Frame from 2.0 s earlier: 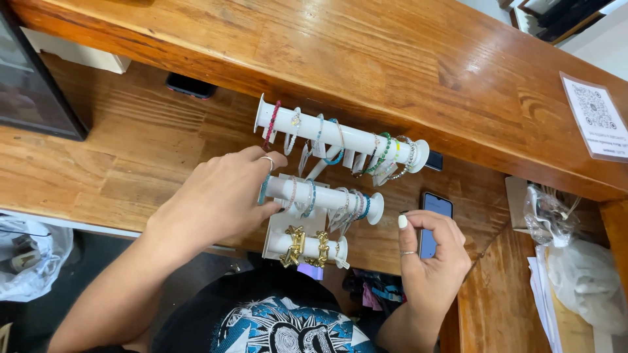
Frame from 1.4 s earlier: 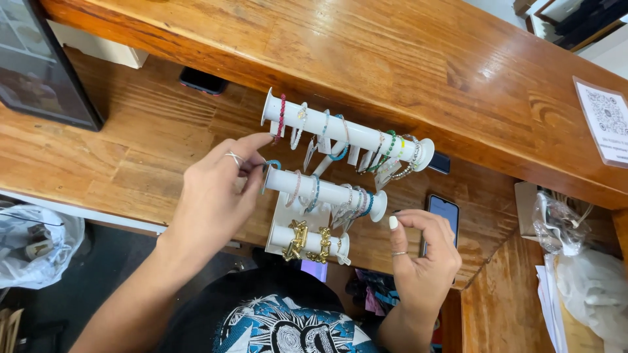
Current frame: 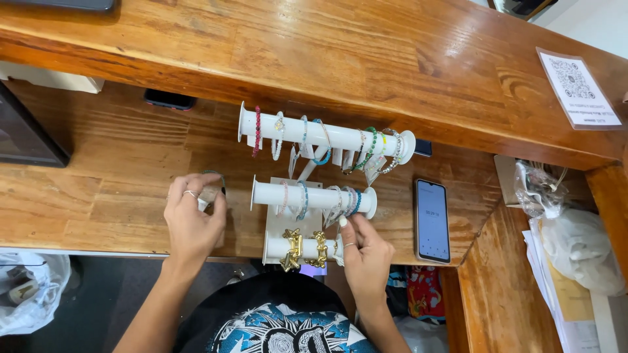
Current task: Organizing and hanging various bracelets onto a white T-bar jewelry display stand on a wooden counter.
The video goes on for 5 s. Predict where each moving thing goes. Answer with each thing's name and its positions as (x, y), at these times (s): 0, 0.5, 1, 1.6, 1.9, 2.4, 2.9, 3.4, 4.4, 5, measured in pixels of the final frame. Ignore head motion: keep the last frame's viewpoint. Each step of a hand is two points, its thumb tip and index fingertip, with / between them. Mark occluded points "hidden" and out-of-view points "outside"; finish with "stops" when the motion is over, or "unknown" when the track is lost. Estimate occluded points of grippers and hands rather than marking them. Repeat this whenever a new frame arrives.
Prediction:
teal beaded bracelet: (210, 180) (199, 188) stops
dark blue beaded bracelet: (355, 203) (364, 199) (377, 203) (368, 208) (363, 211) (355, 216) stops
pale pink beaded bracelet: (284, 199) (284, 199) (280, 198) (263, 194) (255, 192) (241, 188) (218, 166) (208, 166) stops
large-link gold chain bracelet: (291, 249) (291, 249) (291, 249) (291, 249) (291, 249) (291, 249) (291, 249) (291, 249) (294, 238) (251, 247)
left hand: (215, 194)/(217, 178) (285, 219)/(270, 201) (288, 216)/(274, 195) (287, 198)/(286, 192) (278, 189)/(281, 180) (224, 176)/(212, 154) (211, 160)/(199, 149) (189, 157)/(196, 150) (289, 247)/(301, 238) (228, 236)/(225, 220)
right hand: (343, 223)/(340, 226) (367, 214)/(368, 217) (383, 211)/(379, 213) (368, 209)/(370, 195) (377, 210)/(377, 198) (370, 235)/(369, 229) (362, 238)/(362, 232) (363, 240)/(363, 234) (351, 252)/(349, 239) (316, 251)/(326, 250)

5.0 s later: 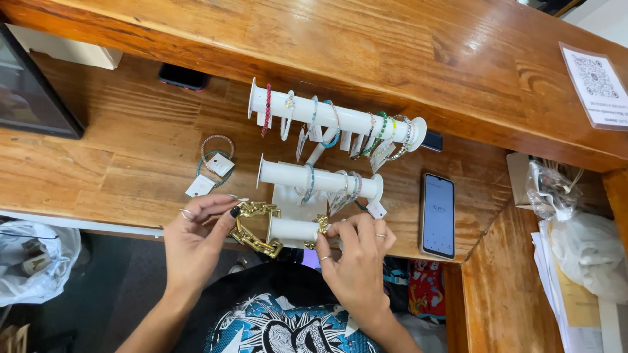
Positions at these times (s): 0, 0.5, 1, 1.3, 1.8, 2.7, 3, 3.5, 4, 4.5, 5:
large-link gold chain bracelet: (255, 227) (255, 215) (240, 200) (231, 203) (236, 199) (225, 174) stops
medium gold chain bracelet: (320, 231) (342, 242) (364, 236) (386, 224) (359, 222) (353, 214) stops
thin gold bracelet: (335, 233) (335, 233) (335, 233) (335, 233) (335, 233) (335, 233) (336, 236) (340, 243) (357, 241) (353, 245) (357, 226)
thin silver beaded bracelet: (343, 187) (343, 187) (343, 187) (343, 187) (343, 187) (343, 187) (343, 187) (310, 180) (308, 186) (291, 183) (257, 172)
left hand: (234, 216)/(231, 200) (248, 209)/(247, 195) (233, 193)/(227, 174) (219, 194)/(208, 174) (229, 184)/(222, 169) (208, 186)/(217, 186) (212, 222)/(230, 222) (302, 193)/(306, 183) (295, 181)/(295, 189) (283, 178)/(282, 179) (255, 178)/(247, 173)
right hand: (319, 237)/(330, 236) (361, 244)/(358, 248) (376, 227)/(370, 226) (399, 214)/(396, 212) (370, 204)/(369, 197) (364, 247)/(366, 241) (330, 262)/(324, 266) (351, 255)/(344, 257) (375, 243)/(360, 251) (358, 229)/(348, 227) (358, 207)/(369, 221)

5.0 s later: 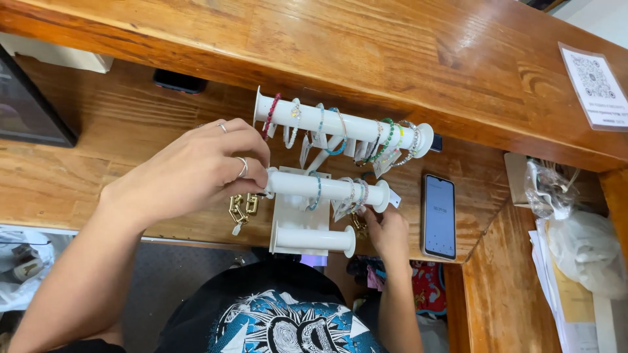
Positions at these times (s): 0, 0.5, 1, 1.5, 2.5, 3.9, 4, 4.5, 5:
thin silver beaded bracelet: (269, 182) (242, 173) (234, 177) (219, 179) (219, 179) hidden hidden hidden hidden
blue-gray beaded bracelet: (316, 191) (316, 191) (316, 191) (316, 191) (313, 190) (234, 176) (228, 174) (217, 173) (217, 173)
pale lilac beaded bracelet: (364, 193) (364, 193) (364, 193) (367, 194) (386, 199) hidden hidden hidden hidden
left hand: (265, 188)/(257, 183) (243, 166)/(241, 164) (242, 193)/(238, 196) (244, 195)/(241, 189) (317, 199)/(317, 181) (232, 172)/(229, 161) (220, 170)/(226, 160) (232, 155)/(237, 149) (266, 148)/(268, 141)
right hand: (363, 210)/(373, 223) (404, 216)/(410, 218) (373, 204)/(377, 194) (377, 204)/(377, 202) (386, 207)/(385, 203) (395, 217)/(398, 217) (396, 217)/(399, 216) (409, 202)/(409, 205) (408, 210)/(409, 211)

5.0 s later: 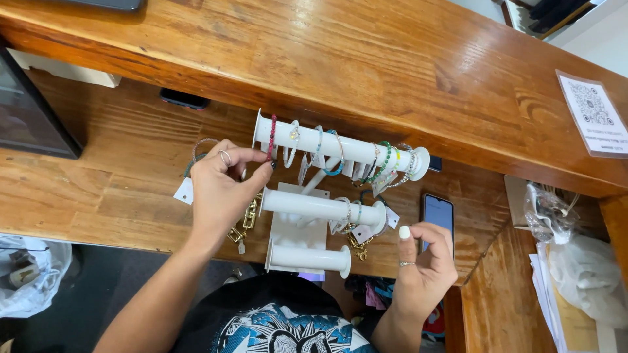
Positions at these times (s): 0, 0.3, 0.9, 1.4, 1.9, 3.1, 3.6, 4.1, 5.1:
gray-green beaded bracelet: (358, 215) (358, 215) (358, 215) (358, 215) (358, 215) (358, 215) (358, 215) (361, 216) (388, 210)
red beaded bracelet: (272, 137) (258, 119) (256, 176) (241, 195) hidden hidden hidden hidden hidden
pink and brown beaded bracelet: (407, 166) (407, 166) (407, 166) (412, 172) (444, 170) (388, 210) (388, 210) (388, 210) hidden
white beaded charm bracelet: (291, 143) (291, 143) (291, 143) (291, 143) (291, 143) (293, 134) (257, 119) (250, 174) (226, 175)
left hand: (266, 165)/(268, 158) (244, 133)/(243, 141) (242, 177)/(251, 179) (243, 187)/(235, 173) (242, 187)/(241, 179) (311, 140)/(287, 123) (237, 107)/(240, 102) (233, 164)/(236, 159) (210, 182)/(206, 172)
right hand: (405, 230)/(406, 231) (397, 230)/(398, 231) (401, 201)/(405, 196) (405, 190)/(407, 192) (450, 178)/(446, 180) (396, 244)/(395, 247) (368, 244)/(367, 234) (354, 234)/(357, 231) (397, 219)/(392, 220)

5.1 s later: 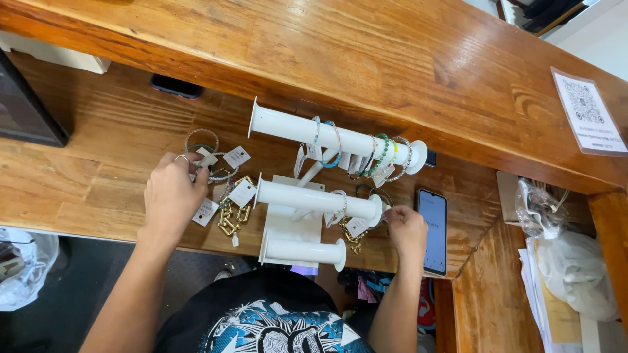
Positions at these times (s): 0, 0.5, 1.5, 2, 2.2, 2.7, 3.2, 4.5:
light blue beaded bracelet: (316, 135) (316, 135) (241, 113) (229, 159) (227, 171) (223, 170) hidden hidden
silver beaded bracelet: (403, 159) (403, 159) (403, 159) (404, 156) (412, 161) (414, 158) (382, 199) (377, 195)
turquoise and pink bracelet: (332, 145) (332, 145) (332, 145) (332, 145) (332, 145) (332, 145) (332, 145) (249, 116)
left hand: (203, 173)/(199, 163) (254, 161)/(258, 165) (214, 117)/(214, 134) (223, 162)/(231, 167) (235, 171)/(241, 180) (228, 170)/(212, 165) (256, 155)/(261, 156) (235, 97)/(231, 104)
right hand: (391, 213)/(386, 214) (400, 206)/(398, 206) (415, 212)/(414, 212) (397, 178)/(399, 178) (416, 179)/(416, 177) (420, 159)/(414, 155) (397, 200)/(393, 209) (378, 228)/(379, 228)

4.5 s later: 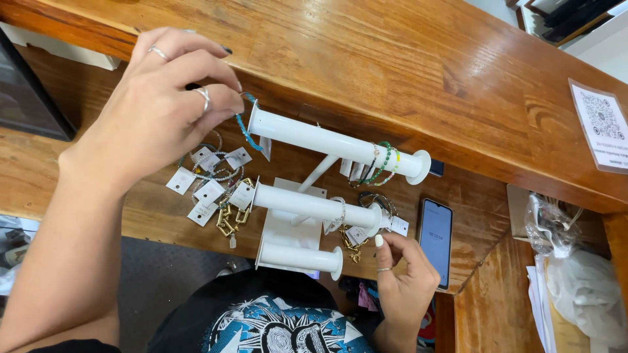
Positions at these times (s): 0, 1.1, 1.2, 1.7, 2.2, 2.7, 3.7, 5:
clear crystal beaded bracelet: (339, 213) (373, 224) (380, 221) (379, 218) (385, 212) hidden hidden hidden
turquoise and pink bracelet: (249, 123) (242, 190) (240, 193) (240, 193) (240, 193) (240, 193) hidden hidden
yellow and white beaded bracelet: (391, 166) (391, 166) (391, 166) (391, 166) (391, 166) (398, 170) (428, 178) hidden
pink and black beaded bracelet: (371, 163) (371, 163) (371, 163) (371, 163) (371, 163) (371, 163) hidden (332, 168)
left hand: (238, 102)/(233, 109) (211, 206)/(229, 181) (215, 208)/(234, 185) (229, 228)/(244, 223) (288, 224)/(276, 212) (366, 191)/(362, 161) (363, 154)/(392, 158) (346, 138)/(325, 149)
right hand: (378, 240)/(380, 240) (369, 244)/(372, 240) (381, 241)/(381, 242) (379, 222)/(373, 218) (380, 207)/(378, 199) (392, 182)/(392, 179) (443, 194)/(436, 193) (382, 160)/(390, 152)

